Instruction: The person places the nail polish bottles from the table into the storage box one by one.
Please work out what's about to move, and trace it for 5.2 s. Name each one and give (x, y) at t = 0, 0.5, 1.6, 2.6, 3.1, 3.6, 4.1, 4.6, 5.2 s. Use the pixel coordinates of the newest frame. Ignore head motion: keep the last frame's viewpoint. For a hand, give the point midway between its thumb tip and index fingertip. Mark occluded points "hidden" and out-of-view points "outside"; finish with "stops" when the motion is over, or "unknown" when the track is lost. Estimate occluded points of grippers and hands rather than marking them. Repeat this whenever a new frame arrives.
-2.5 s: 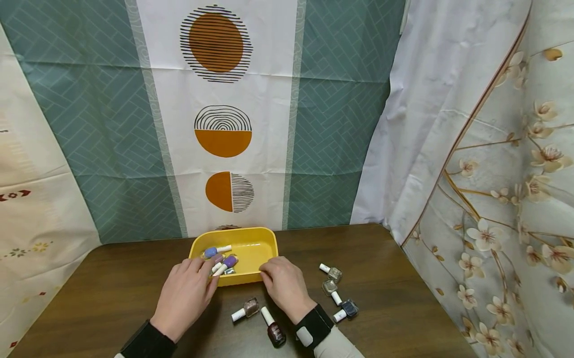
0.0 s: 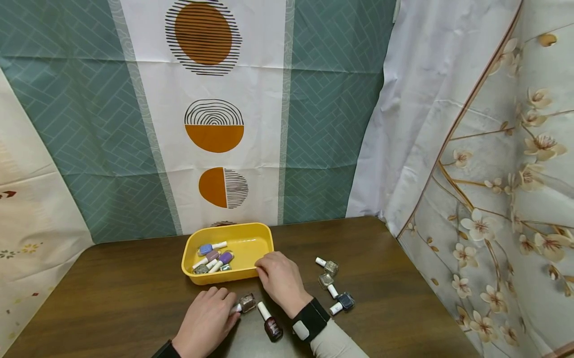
rose glitter nail polish bottle with white cap: (244, 304) (244, 305) (244, 304) (241, 293) (237, 283) (231, 269) (229, 258) (226, 251) (231, 256)
left hand: (234, 312) (236, 313) (233, 312) (230, 302) (228, 290) (223, 276) (220, 267) (218, 259) (224, 261)

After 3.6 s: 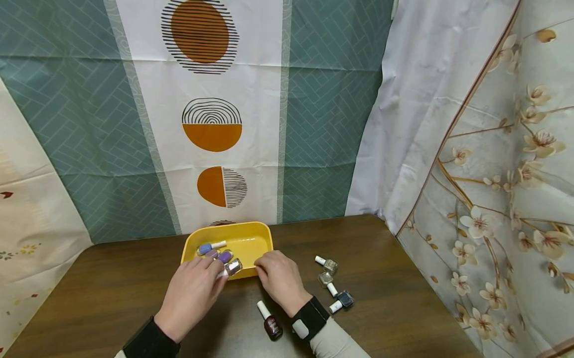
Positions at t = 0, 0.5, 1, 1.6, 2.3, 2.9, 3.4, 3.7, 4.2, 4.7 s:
rose glitter nail polish bottle with white cap: (231, 268) (228, 258) (225, 250) (231, 255) (235, 260) stops
left hand: (222, 276) (219, 266) (217, 258) (224, 260) (228, 262) (226, 262) (226, 259) (221, 257) (217, 261) (212, 269)

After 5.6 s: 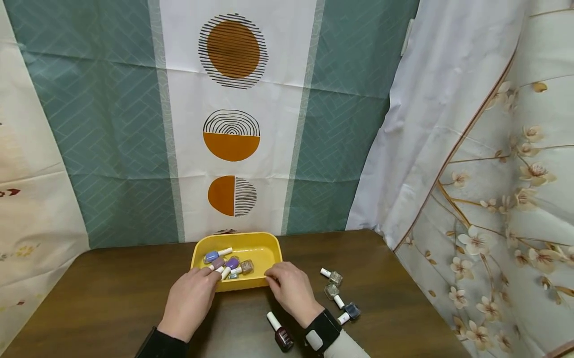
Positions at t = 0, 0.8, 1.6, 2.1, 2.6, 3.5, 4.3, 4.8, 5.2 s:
dark burgundy nail polish bottle with white cap: (280, 333) (280, 333) (280, 333) (280, 329) (281, 328) (280, 329) (281, 326) (278, 323) (281, 301)
right hand: (262, 279) (272, 286) (274, 322) (276, 328) (275, 334) (274, 336) (276, 334) (274, 330) (275, 306)

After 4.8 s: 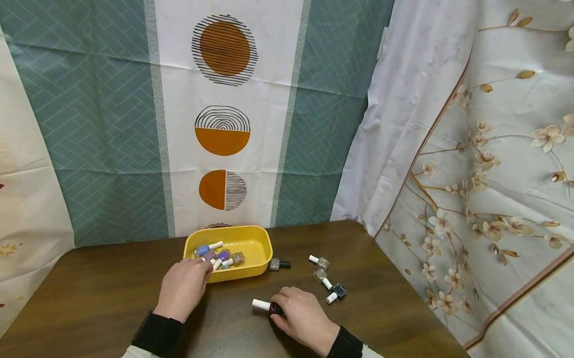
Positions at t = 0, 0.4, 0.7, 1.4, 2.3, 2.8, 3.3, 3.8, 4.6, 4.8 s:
dark burgundy nail polish bottle with white cap: (272, 307) (274, 286) (273, 271) (262, 255) (250, 256) (248, 259) (245, 263) stops
right hand: (269, 311) (270, 289) (270, 274) (259, 258) (247, 261) (244, 263) stops

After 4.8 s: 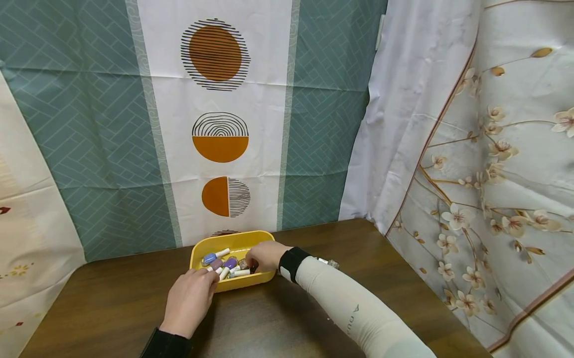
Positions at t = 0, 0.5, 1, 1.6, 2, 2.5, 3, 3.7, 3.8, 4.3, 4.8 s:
right hand: (250, 274) (250, 271) (252, 255) (267, 253) (280, 259) (285, 266) (287, 267) (290, 270) stops

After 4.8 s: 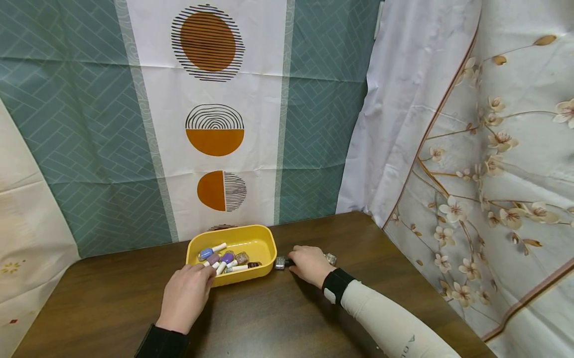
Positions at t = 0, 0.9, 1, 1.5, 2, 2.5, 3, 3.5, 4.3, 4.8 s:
silver nail polish bottle with black cap: (284, 263) (284, 263) (284, 263) (285, 264) (288, 261) (292, 251) (284, 247) (269, 246) (259, 246) (257, 245)
right hand: (288, 266) (288, 265) (288, 265) (290, 266) (293, 263) (299, 255) (289, 251) (276, 251) (265, 250) (262, 251)

